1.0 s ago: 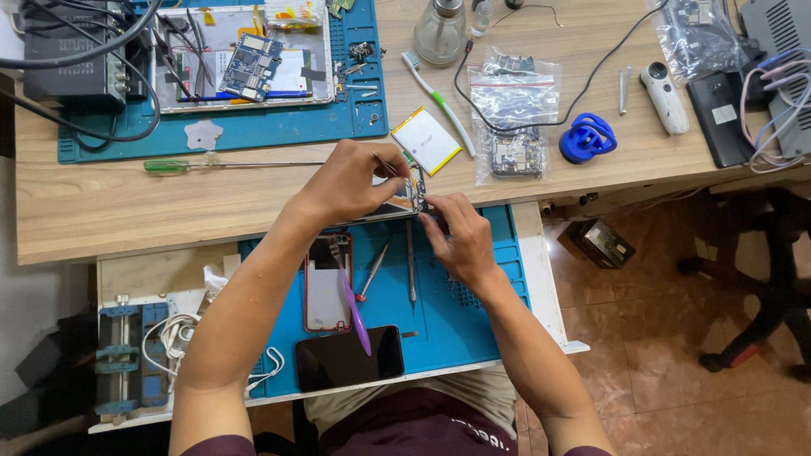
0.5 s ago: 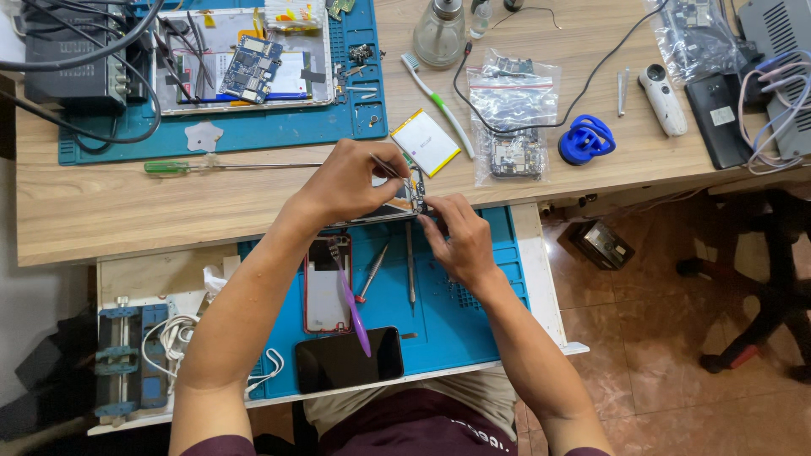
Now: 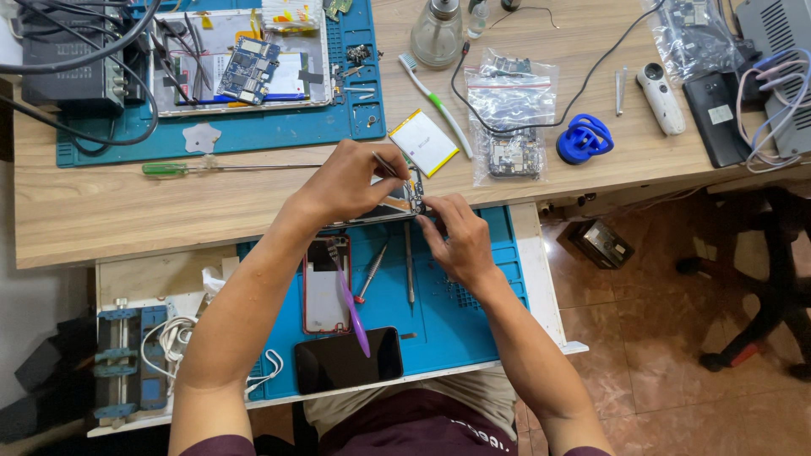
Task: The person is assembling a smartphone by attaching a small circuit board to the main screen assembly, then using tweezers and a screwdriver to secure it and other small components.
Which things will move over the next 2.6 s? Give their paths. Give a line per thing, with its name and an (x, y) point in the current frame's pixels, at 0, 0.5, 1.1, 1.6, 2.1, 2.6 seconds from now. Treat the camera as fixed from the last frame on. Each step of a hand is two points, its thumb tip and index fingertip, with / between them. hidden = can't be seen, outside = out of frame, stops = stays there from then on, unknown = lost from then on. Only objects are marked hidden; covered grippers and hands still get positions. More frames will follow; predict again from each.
metal tweezers: (389, 168) (384, 166) (382, 162) (384, 161) (377, 164) (484, 214)
left hand: (400, 181)/(410, 178) (400, 180)/(408, 178) (400, 177)/(403, 175) (400, 178)/(405, 174) (400, 177)/(400, 177) (452, 231)/(429, 182)
right hand: (420, 215)/(422, 201) (421, 215)/(423, 200) (419, 214)/(422, 200) (418, 217)/(422, 200) (437, 210)/(438, 193) (444, 200)/(444, 200)

